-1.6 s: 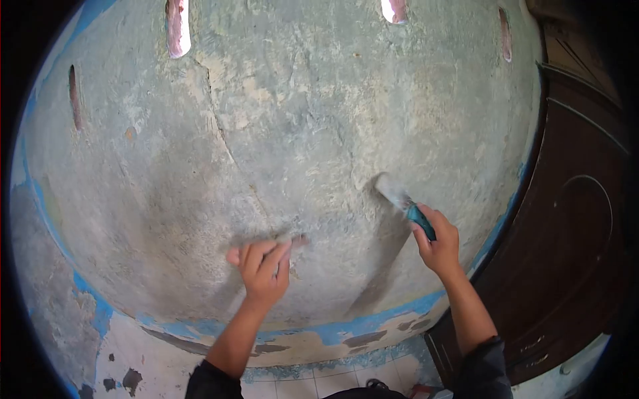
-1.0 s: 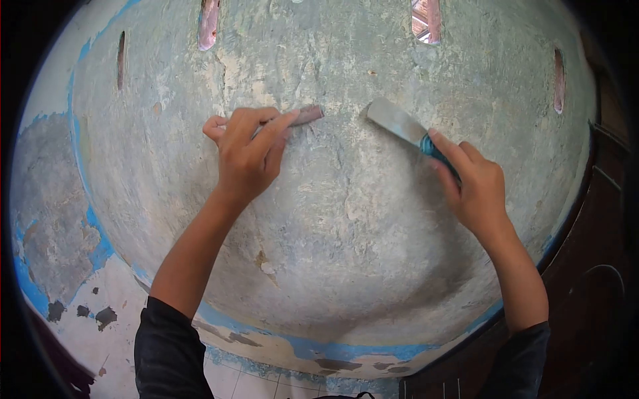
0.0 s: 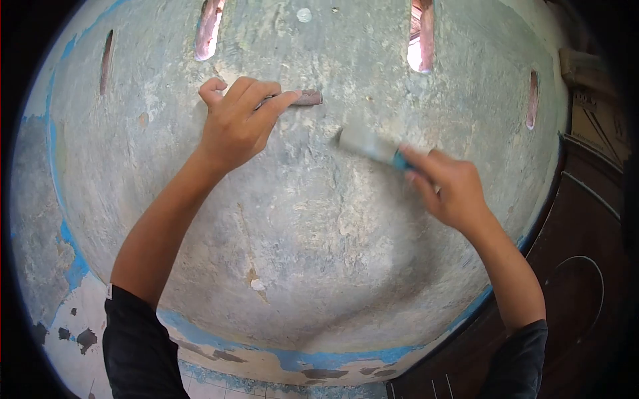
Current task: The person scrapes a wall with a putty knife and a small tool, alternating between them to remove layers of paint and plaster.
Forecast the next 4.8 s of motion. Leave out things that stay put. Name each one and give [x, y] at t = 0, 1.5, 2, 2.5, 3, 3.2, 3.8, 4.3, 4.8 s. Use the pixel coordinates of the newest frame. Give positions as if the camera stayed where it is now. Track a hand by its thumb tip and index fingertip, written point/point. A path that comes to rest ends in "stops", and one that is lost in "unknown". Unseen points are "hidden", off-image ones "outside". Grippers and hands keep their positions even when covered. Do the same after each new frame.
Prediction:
teal-handled putty knife: [391, 156] [369, 115] [362, 113] [368, 113] [371, 113] [360, 128] [388, 113] [380, 120] [385, 114]
rolled piece of sandpaper: [286, 100] [255, 85] stops
left hand: [272, 105]/[293, 95] [249, 97]/[258, 78] stops
right hand: [413, 174]/[403, 148] [377, 142]/[383, 115] [370, 137]/[378, 116] [378, 138]/[386, 119] [380, 138]/[388, 119] [368, 154]/[372, 130] [395, 139]/[397, 114] [387, 146]/[390, 120] [391, 138]/[396, 116]

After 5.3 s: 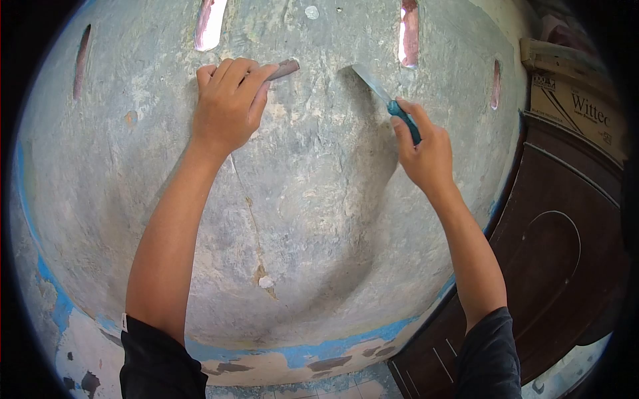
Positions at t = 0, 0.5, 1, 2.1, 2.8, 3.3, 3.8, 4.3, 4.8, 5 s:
teal-handled putty knife: [389, 102] [387, 98] [386, 91] [383, 99] [363, 85] [362, 80] [363, 75] [364, 182] [349, 396] [354, 379]
rolled piece of sandpaper: [271, 73] [272, 74] [273, 73] [271, 74] [270, 74] [271, 74] [272, 74] [279, 134] [322, 368] [326, 356]
left hand: [261, 84]/[272, 67] [263, 85]/[275, 67] [263, 86]/[274, 68] [263, 87]/[273, 69] [264, 85]/[273, 68] [264, 88]/[274, 70] [265, 88]/[275, 71] [271, 145]/[284, 131] [322, 371]/[323, 362] [326, 360]/[328, 351]
right hand: [396, 122]/[398, 104] [390, 123]/[396, 104] [390, 114]/[394, 96] [387, 121]/[393, 111] [372, 105]/[381, 101] [373, 96]/[380, 93] [373, 94]/[379, 91] [374, 204]/[380, 191] [347, 390]/[344, 394] [356, 375]/[353, 380]

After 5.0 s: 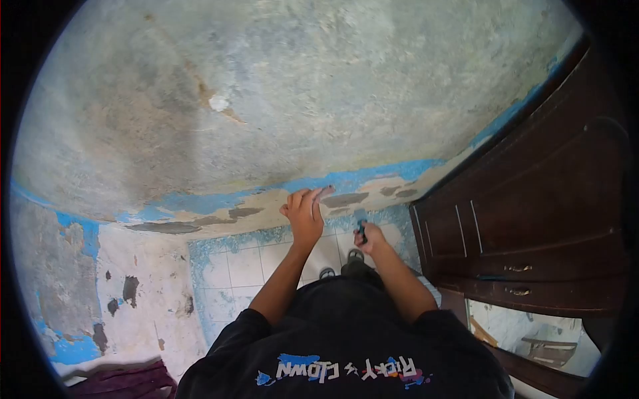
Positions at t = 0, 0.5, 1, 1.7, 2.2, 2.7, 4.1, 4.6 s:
teal-handled putty knife: [360, 225] [367, 182] [370, 179] [369, 189] [381, 187] stops
rolled piece of sandpaper: [318, 196] [317, 186] [319, 176] [324, 169] [336, 172] [329, 170] [330, 168] [325, 170]
left hand: [317, 201]/[319, 190] [317, 193]/[319, 181] [318, 184]/[319, 173] [323, 176]/[324, 165] [332, 178]/[339, 169] [326, 176]/[331, 167] [326, 174]/[331, 166] [322, 177]/[326, 168]
right hand: [363, 221]/[358, 227] [368, 178]/[366, 181] [370, 177]/[369, 181] [368, 189]/[367, 193] [381, 184]/[379, 188] [380, 186]/[380, 191] stops

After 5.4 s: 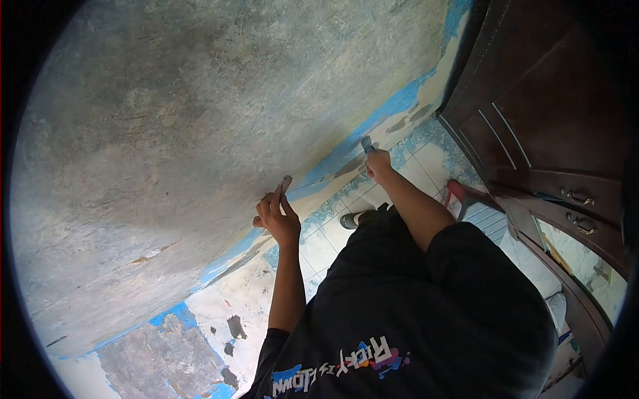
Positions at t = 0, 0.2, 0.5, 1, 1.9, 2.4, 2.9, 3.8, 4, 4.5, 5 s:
teal-handled putty knife: [369, 151] [372, 151] [373, 150] [375, 150] [368, 153] [368, 152] [369, 151] [367, 153] [360, 164] [357, 166] [366, 155]
rolled piece of sandpaper: [282, 190] [281, 190] [282, 188] [287, 185] [281, 189] [284, 191] [286, 198] [273, 213] [269, 216] [270, 220] [277, 215]
left hand: [283, 197]/[281, 188] [281, 197]/[280, 188] [281, 196]/[280, 187] [289, 192]/[287, 183] [283, 196]/[281, 187] [285, 198]/[283, 190] [286, 206]/[284, 197] [274, 219]/[272, 212] [269, 223]/[268, 215] [264, 227]/[267, 221] [271, 221]/[272, 214]
right hand: [368, 149]/[369, 156] [369, 150]/[369, 157] [372, 150]/[370, 156] [374, 147]/[372, 154] [368, 151]/[365, 159] [368, 153]/[367, 162] [368, 151]/[367, 159] [362, 152]/[363, 158] [356, 169]/[360, 166] [360, 171]/[364, 167] [364, 161]/[365, 159]

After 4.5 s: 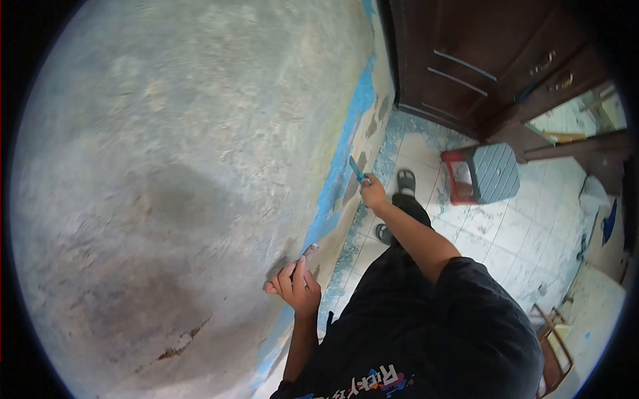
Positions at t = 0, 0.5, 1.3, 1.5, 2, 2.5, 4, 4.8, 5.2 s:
teal-handled putty knife: [359, 175] [362, 160] [364, 158] [360, 166] [364, 156] [363, 165] stops
rolled piece of sandpaper: [305, 257] [309, 252] [305, 248] [307, 247] [307, 247] [305, 249] [318, 237] [316, 237] [313, 236]
left hand: [302, 269]/[303, 259] [306, 262]/[303, 253] [304, 252]/[296, 249] [303, 251]/[302, 247] [306, 252]/[301, 248] [306, 253]/[299, 250] [322, 244]/[315, 236] [320, 242]/[311, 237] [317, 242]/[310, 236]
right hand: [365, 177]/[365, 173] [363, 166]/[362, 165] [368, 164]/[367, 163] [364, 173]/[363, 171] [366, 162]/[365, 161] [366, 173]/[365, 168] stops

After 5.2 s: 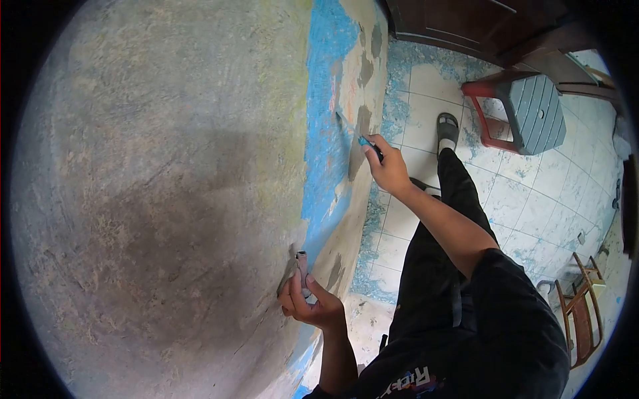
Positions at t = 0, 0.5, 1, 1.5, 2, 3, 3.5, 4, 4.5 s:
teal-handled putty knife: [359, 139] [363, 118] [365, 134] [361, 108] [364, 124] [361, 129] [361, 128] [359, 124] [361, 77]
right hand: [367, 146]/[366, 137] [368, 129]/[368, 120] [374, 144]/[372, 137] [366, 120]/[367, 113] [372, 132]/[371, 124] [367, 139]/[366, 129] [367, 141]/[367, 132] [363, 134]/[365, 127] [364, 89]/[366, 83]

